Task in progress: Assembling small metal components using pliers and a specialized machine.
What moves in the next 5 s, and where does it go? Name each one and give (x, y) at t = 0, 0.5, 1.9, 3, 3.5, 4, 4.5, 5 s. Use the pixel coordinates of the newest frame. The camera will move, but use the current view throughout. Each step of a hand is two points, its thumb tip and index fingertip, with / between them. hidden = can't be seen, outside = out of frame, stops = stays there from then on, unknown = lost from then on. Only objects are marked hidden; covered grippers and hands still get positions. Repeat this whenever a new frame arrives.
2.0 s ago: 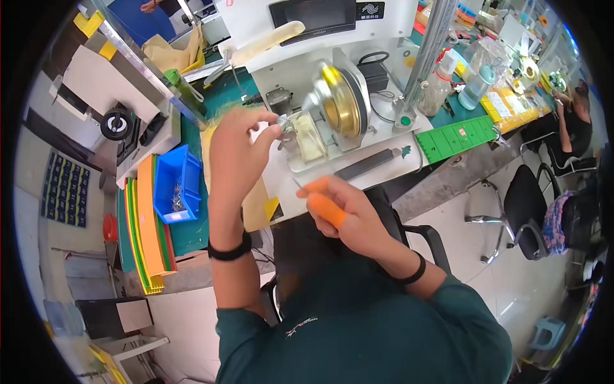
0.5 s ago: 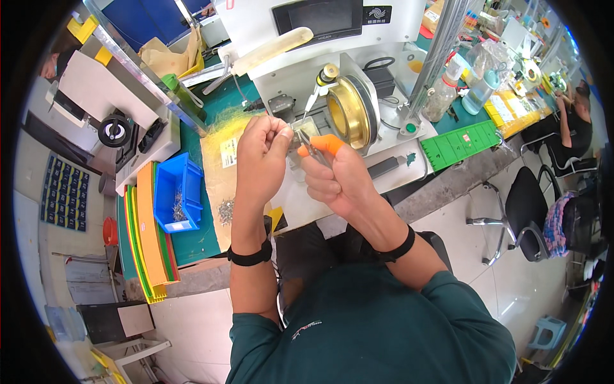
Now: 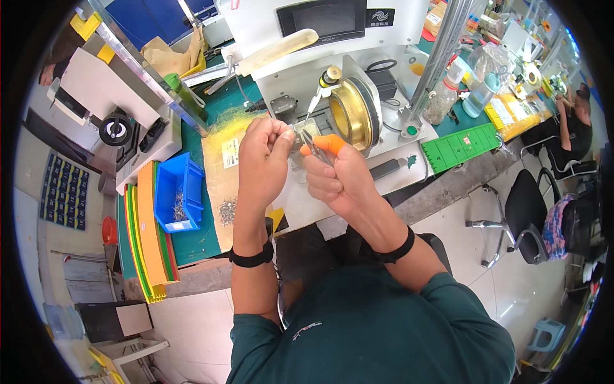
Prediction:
grey metal thread snips: (312, 147) (288, 190) (300, 202) stops
small white glue bottle: (456, 71) (456, 71) (456, 71) (456, 71) (453, 71) (517, 164) (365, 130) (361, 128)
left hand: (288, 132)/(286, 136) (216, 110)/(217, 118) (297, 125)/(290, 124) (307, 165)/(306, 162) (309, 150)/(308, 152) (312, 165)/(314, 162) stops
right hand: (319, 144)/(310, 151) (291, 194)/(297, 193) (311, 132)/(308, 131) (349, 157)/(333, 157) (453, 69)/(458, 68) (506, 152)/(513, 105) (341, 136)/(340, 117) (335, 135)/(336, 119)

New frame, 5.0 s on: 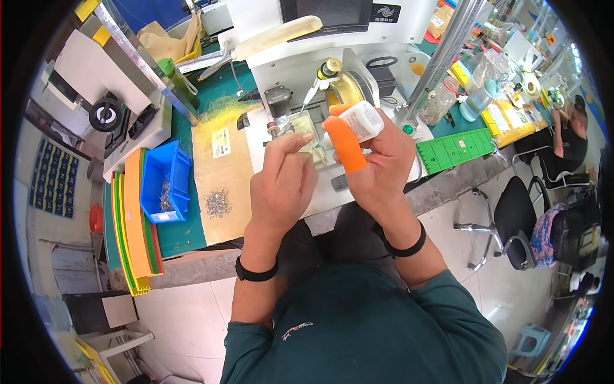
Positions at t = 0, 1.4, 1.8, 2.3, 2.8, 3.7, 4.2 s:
small white glue bottle: (359, 123) (456, 74) stops
dark grey bar-shaped tool: (341, 182) (341, 182) (341, 182) (351, 193) (384, 103) (348, 114) (347, 134)
right hand: (332, 128)/(334, 112) (447, 73)/(456, 80) (437, 170)/(460, 156) (365, 206)/(352, 185) (365, 117)/(390, 85) (332, 134)/(356, 105) (323, 155)/(345, 117)

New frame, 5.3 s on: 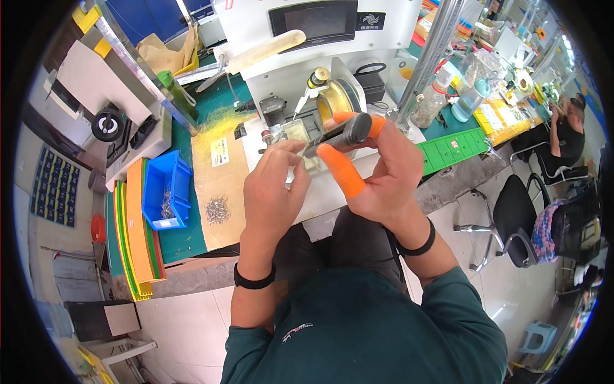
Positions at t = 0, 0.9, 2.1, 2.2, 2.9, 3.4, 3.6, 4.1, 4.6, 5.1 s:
dark grey bar-shaped tool: (340, 135) (338, 195) (349, 177) stops
left hand: (300, 165)/(295, 161) (299, 154)/(296, 150) (304, 113)/(323, 121) (303, 113)/(323, 122) (289, 76)/(287, 78) (285, 80)/(288, 79) (285, 79)/(291, 80) (309, 84)/(308, 90) (314, 100)/(307, 103) (294, 136)/(289, 136)
right hand: (324, 152)/(343, 126) (354, 203)/(348, 176) (365, 115)/(369, 110) (361, 117)/(363, 111) (319, 76)/(321, 63) (324, 89)/(333, 77) (331, 94)/(334, 81) (342, 89)/(334, 70) (348, 95)/(347, 87) (397, 124)/(416, 116)

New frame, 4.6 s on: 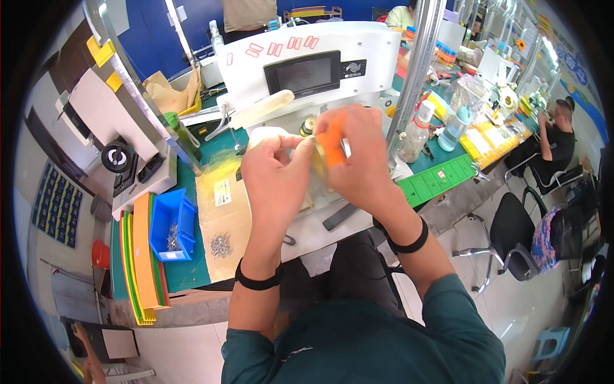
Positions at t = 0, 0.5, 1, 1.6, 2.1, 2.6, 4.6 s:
left hand: (305, 147)/(299, 149) (288, 180)/(284, 181) (284, 193)/(280, 195) (310, 187)/(308, 184) (311, 200)/(309, 197) (313, 204)/(359, 175) (376, 213)/(371, 215)
right hand: (334, 142)/(331, 136) (382, 162)/(399, 153) (405, 149)/(417, 137) (417, 249)/(407, 225) (342, 202)/(345, 195) (381, 96)/(381, 71) (402, 150)/(398, 143)

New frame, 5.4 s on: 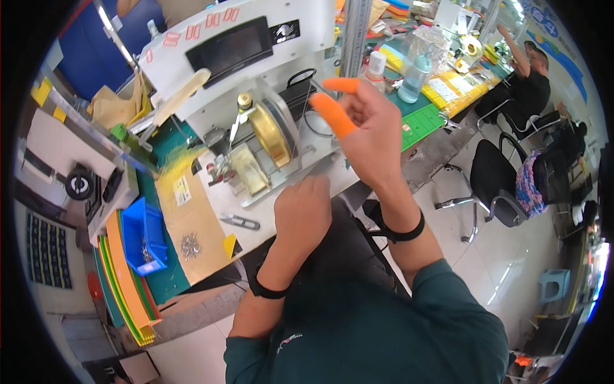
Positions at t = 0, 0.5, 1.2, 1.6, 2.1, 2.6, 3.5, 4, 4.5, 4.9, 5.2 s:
left hand: (328, 188)/(322, 192) (325, 206)/(319, 208) (183, 250)/(182, 255) (246, 147)/(243, 139) (252, 136)/(252, 136) (162, 231)/(169, 232) (196, 251)/(192, 247) (200, 243)/(195, 238) (199, 235)/(197, 231) (202, 212)/(199, 209) (230, 171)/(216, 158)
right hand: (332, 96)/(334, 91) (332, 83)/(336, 73) (323, 154)/(311, 147) (282, 130)/(278, 132) (278, 138)/(274, 138) (304, 130)/(296, 120) (216, 231)/(206, 230) (227, 240)/(216, 235) (227, 239)/(217, 235) (217, 211)/(219, 205) (252, 180)/(258, 180)

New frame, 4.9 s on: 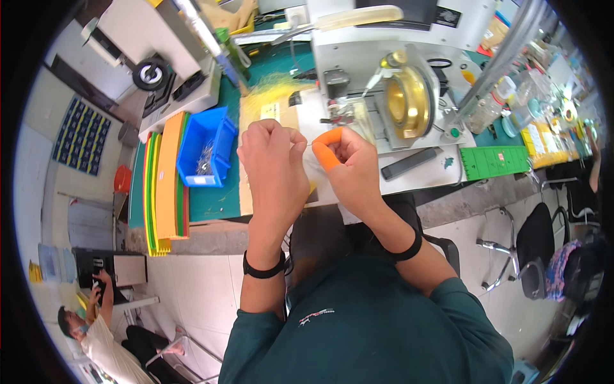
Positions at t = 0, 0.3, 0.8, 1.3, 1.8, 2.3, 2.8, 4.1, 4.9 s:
left hand: (299, 145)/(298, 141) (351, 117)/(343, 98) (332, 91)/(328, 90) (344, 103)/(342, 100) (341, 99)/(338, 99) (317, 102)/(312, 105) (315, 108)/(324, 127) (364, 135)/(359, 131) (314, 106)/(308, 119)
right hand: (314, 150)/(319, 146) (379, 137)/(384, 139) (356, 114)/(358, 115) (353, 111)/(353, 111) (353, 111)/(352, 109) (351, 114)/(351, 109) (352, 114)/(353, 110) (326, 228)/(336, 201) (351, 202)/(363, 180)

